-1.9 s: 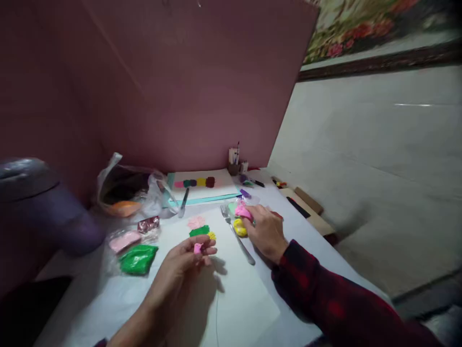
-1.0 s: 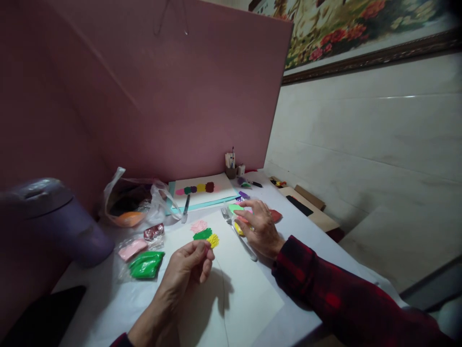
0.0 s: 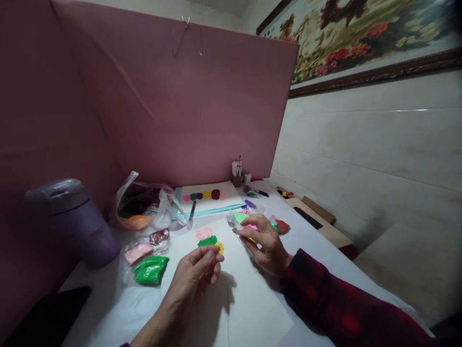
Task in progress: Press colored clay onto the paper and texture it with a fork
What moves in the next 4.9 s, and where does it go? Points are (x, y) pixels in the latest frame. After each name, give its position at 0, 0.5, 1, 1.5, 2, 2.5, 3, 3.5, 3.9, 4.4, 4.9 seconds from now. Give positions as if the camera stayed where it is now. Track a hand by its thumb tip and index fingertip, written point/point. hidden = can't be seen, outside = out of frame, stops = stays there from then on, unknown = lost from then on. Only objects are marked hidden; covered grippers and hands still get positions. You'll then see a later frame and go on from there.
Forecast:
small bright pink clay ball: (214, 254) (214, 256) (204, 245) (207, 249) (209, 254) (212, 254) (215, 255) (218, 256) (214, 252) (214, 254) (215, 255)
left hand: (220, 251)/(219, 250) (223, 254)/(222, 246) (209, 238)/(212, 236) (214, 249)/(209, 255) (215, 251)/(214, 245) (215, 251)/(214, 247) (215, 249)/(214, 261) (222, 257)/(221, 252) (218, 253)/(217, 258) (218, 251)/(214, 259) (218, 252)/(217, 249)
right hand: (245, 236)/(237, 234) (232, 231)/(226, 230) (227, 243)/(221, 242) stops

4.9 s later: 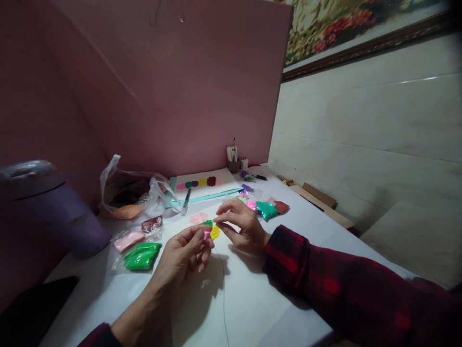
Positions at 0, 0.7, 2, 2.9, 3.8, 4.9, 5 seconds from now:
left hand: (208, 231)/(209, 230) (210, 232)/(213, 231) (212, 236)/(214, 238) (211, 234)/(210, 236) (205, 227)/(212, 232) (216, 240)/(211, 245) (218, 242)/(209, 246)

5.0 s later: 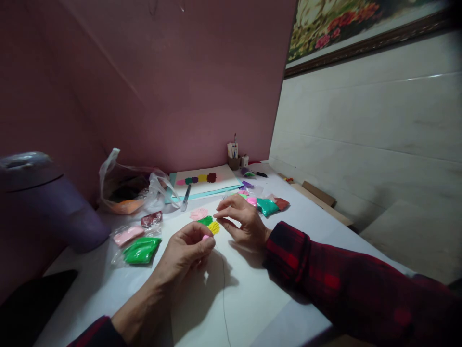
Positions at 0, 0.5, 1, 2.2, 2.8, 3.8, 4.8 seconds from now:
left hand: (219, 236)/(209, 240) (214, 234)/(214, 228) (216, 233)/(214, 235) (215, 233)/(217, 228) (219, 237)/(217, 228) (220, 238)/(217, 228) (221, 240)/(216, 233)

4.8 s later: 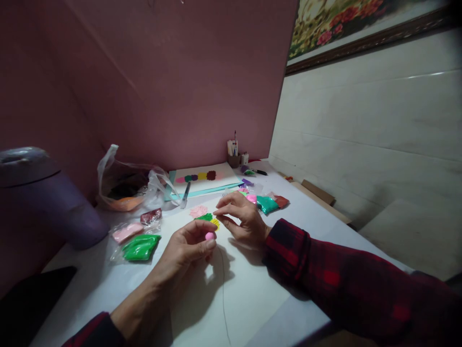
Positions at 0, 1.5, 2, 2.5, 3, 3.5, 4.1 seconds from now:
small bright pink clay ball: (210, 236) (205, 230) (207, 229) (202, 225) (206, 228) stops
left hand: (221, 237)/(216, 231) (213, 231)/(210, 225) (214, 230)/(213, 222) (209, 225)/(207, 218) (208, 226)/(211, 219) (209, 226)/(212, 218) (211, 226)/(216, 221)

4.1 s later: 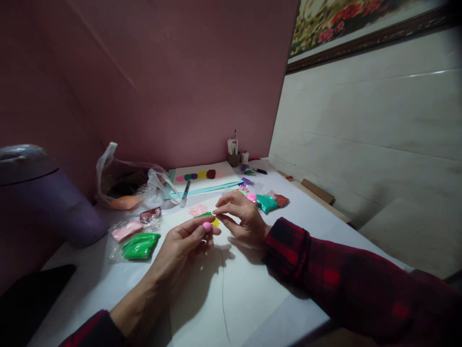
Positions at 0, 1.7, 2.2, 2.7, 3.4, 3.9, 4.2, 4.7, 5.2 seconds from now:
small bright pink clay ball: (207, 227) (205, 226) (201, 225) (198, 221) (206, 225) (207, 226) (207, 230) (206, 228) (205, 227)
left hand: (211, 224)/(215, 219) (203, 217)/(207, 233) (203, 218)/(206, 233) (199, 216)/(205, 227) (210, 225)/(208, 227) (211, 223)/(213, 229) (214, 232)/(207, 225) (211, 227)/(208, 222) (207, 219)/(209, 237)

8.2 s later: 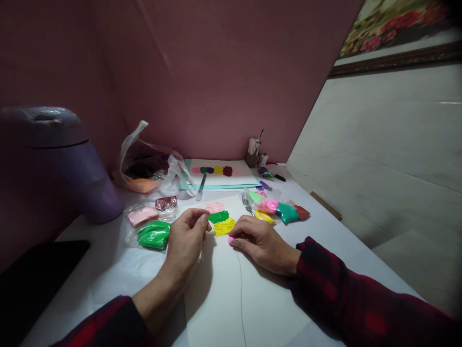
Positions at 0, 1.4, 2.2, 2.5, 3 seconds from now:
right hand: (234, 242)/(232, 243) (241, 243)/(231, 241) (242, 247)/(230, 244) stops

